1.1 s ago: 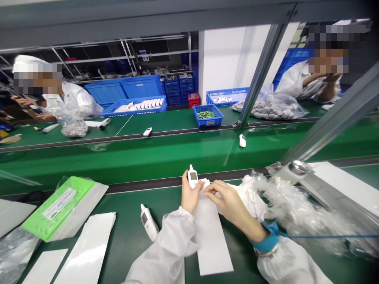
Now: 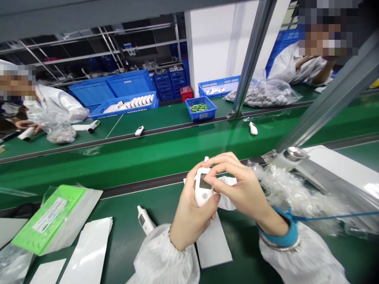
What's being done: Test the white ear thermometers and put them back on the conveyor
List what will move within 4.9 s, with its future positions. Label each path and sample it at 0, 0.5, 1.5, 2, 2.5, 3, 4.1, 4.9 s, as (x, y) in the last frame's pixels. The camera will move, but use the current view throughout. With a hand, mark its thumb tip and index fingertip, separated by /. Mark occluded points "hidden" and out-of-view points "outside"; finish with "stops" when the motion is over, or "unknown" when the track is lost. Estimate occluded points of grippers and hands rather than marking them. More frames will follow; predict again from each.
white ear thermometer: (204, 186) (204, 187) (205, 158) (193, 129) (217, 136) stops
white ear thermometer: (145, 221) (145, 221) hidden hidden (151, 230) (208, 200) (210, 185) (175, 180)
left hand: (221, 192)/(208, 163) (223, 193)/(206, 164) (196, 149)/(198, 148) (176, 136)/(172, 139) (153, 215)/(146, 222) (214, 185)/(188, 164) (220, 195)/(198, 160) (189, 178)/(181, 168)
right hand: (206, 176)/(209, 181) (207, 177)/(209, 181) (254, 143)/(248, 144) (311, 134)/(307, 132) (294, 147)/(288, 145) (210, 179)/(208, 177) (213, 198)/(209, 209) unknown

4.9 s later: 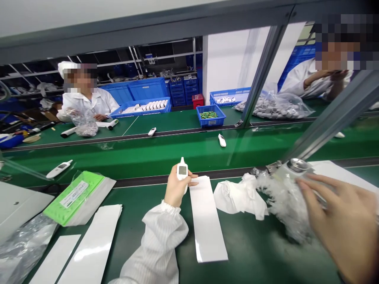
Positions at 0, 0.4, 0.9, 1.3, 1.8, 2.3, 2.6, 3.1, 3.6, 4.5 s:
white ear thermometer: (182, 172) (188, 176) (189, 176) (189, 176) (190, 176) (199, 183) (200, 185) stops
left hand: (194, 176)/(188, 166) (200, 179)/(192, 173) (200, 179)/(191, 172) (200, 179)/(191, 171) (201, 179)/(192, 171) (215, 194)/(206, 170) (219, 194)/(207, 170) (224, 192)/(209, 171) (223, 193)/(210, 172) (215, 192)/(210, 170)

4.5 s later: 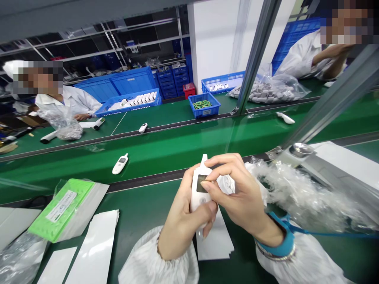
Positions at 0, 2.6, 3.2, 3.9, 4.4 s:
white ear thermometer: (201, 188) (244, 120) stops
white ear thermometer: (120, 164) (172, 153) (210, 167) (209, 172) (210, 174)
left hand: (219, 194)/(210, 167) (180, 150)/(178, 148) (230, 167)/(206, 149) (231, 169)/(203, 152) (230, 172)/(203, 153)

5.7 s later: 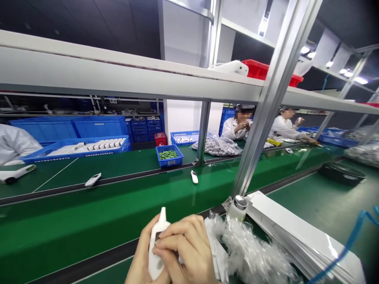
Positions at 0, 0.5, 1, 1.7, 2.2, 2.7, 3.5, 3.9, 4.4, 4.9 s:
white ear thermometer: hidden (143, 231) (120, 238) (133, 246) (133, 246) (133, 246) (129, 244) (139, 260) (139, 269) (140, 269)

